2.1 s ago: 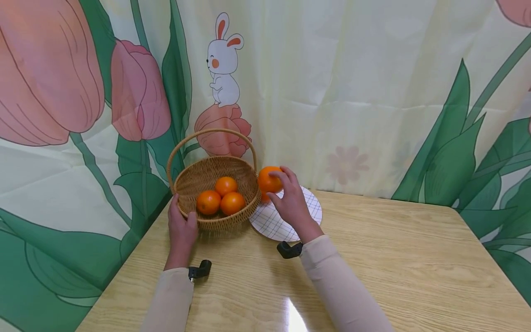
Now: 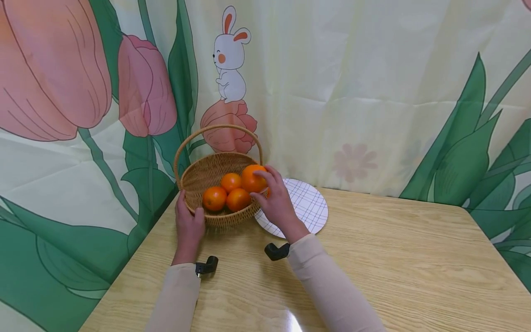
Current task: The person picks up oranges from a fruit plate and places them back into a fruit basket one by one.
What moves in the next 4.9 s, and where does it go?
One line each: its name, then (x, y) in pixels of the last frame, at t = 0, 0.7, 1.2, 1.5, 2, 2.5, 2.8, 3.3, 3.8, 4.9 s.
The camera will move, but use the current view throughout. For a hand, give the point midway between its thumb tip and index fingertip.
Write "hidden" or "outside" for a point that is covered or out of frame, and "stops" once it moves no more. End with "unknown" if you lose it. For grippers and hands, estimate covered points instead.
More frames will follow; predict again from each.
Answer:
orange: (254, 178) (251, 183) (250, 192) (248, 193) (219, 206) stops
right hand: (255, 184) (251, 187) (251, 189) (254, 190) (261, 189) (274, 186) (274, 186) (272, 187) (271, 187) (282, 187)

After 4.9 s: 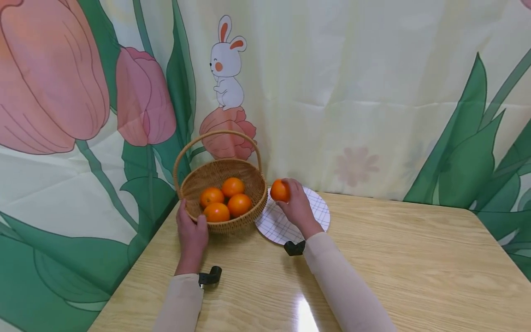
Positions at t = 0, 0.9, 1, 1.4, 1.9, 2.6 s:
orange: (280, 191) (276, 182) (272, 182) (261, 182) (249, 189) (239, 206)
right hand: (282, 192) (276, 184) (274, 184) (263, 185) (249, 192) (247, 197)

